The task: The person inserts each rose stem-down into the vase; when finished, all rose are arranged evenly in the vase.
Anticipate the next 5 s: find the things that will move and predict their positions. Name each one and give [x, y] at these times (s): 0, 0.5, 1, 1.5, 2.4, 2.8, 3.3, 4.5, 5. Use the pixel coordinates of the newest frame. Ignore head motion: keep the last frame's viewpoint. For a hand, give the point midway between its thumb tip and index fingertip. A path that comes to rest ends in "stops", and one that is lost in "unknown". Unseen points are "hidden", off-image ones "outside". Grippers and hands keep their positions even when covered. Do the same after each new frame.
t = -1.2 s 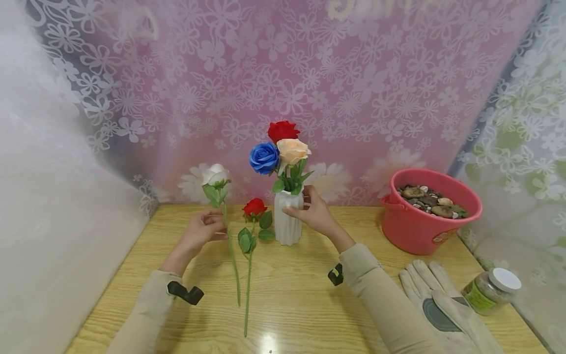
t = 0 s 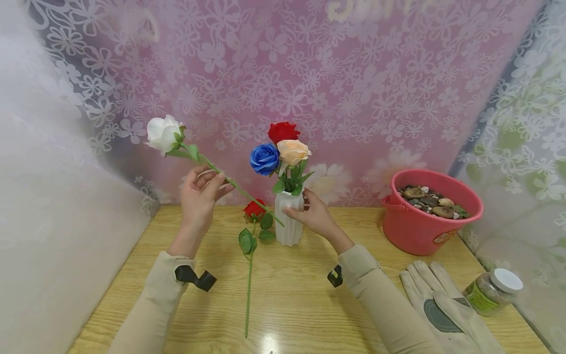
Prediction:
white rose with green stem: [208, 162] [197, 153] [196, 150] [210, 151] [228, 154] [234, 155] [239, 156] [249, 159] [251, 158]
left hand: [226, 171] [223, 160] [222, 157] [235, 160] [250, 165] [256, 166] [259, 167] [270, 170] [273, 169]

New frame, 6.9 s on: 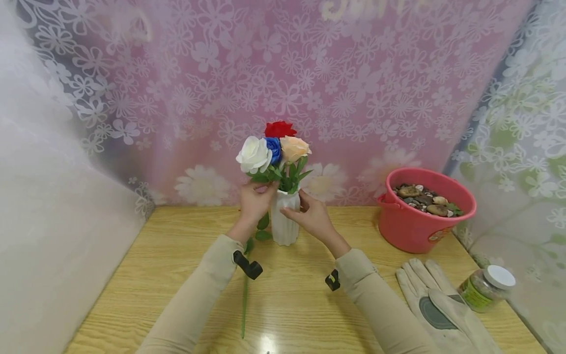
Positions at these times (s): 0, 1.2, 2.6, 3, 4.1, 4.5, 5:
red rose with leafy stem: [248, 252] [248, 252] [247, 251] [240, 250] [236, 219] [229, 200] [210, 185]
left hand: [282, 184] [257, 207] [252, 247] [246, 246] [239, 220] [239, 210] [230, 196]

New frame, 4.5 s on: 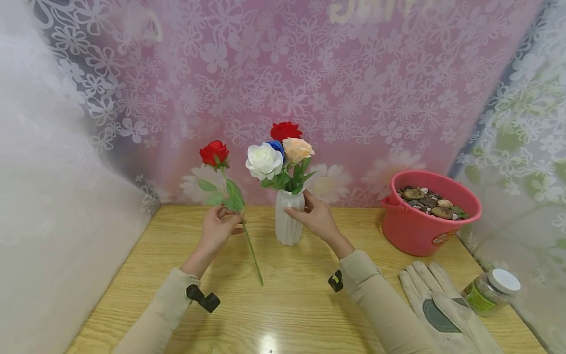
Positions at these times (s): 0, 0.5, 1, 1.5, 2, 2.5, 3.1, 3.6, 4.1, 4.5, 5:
red rose with leafy stem: [234, 199] [217, 184] [200, 169] [190, 162] [186, 157] [193, 157] [212, 155] [234, 159] [248, 162] [257, 165] [269, 172]
left hand: [244, 209] [236, 195] [223, 179] [216, 168] [211, 159] [217, 157] [236, 158] [261, 166] [270, 169] [278, 175] [286, 183]

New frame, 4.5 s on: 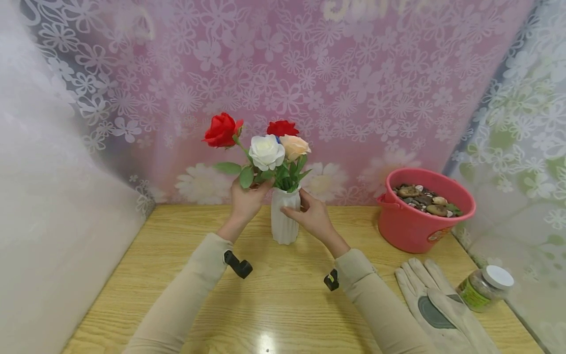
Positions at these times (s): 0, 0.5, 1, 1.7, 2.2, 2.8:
red rose with leafy stem: [252, 164] [264, 171] [263, 173] [260, 168] [272, 163] [273, 166]
left hand: [274, 174] [282, 182] [281, 184] [274, 174] [281, 170] [281, 166]

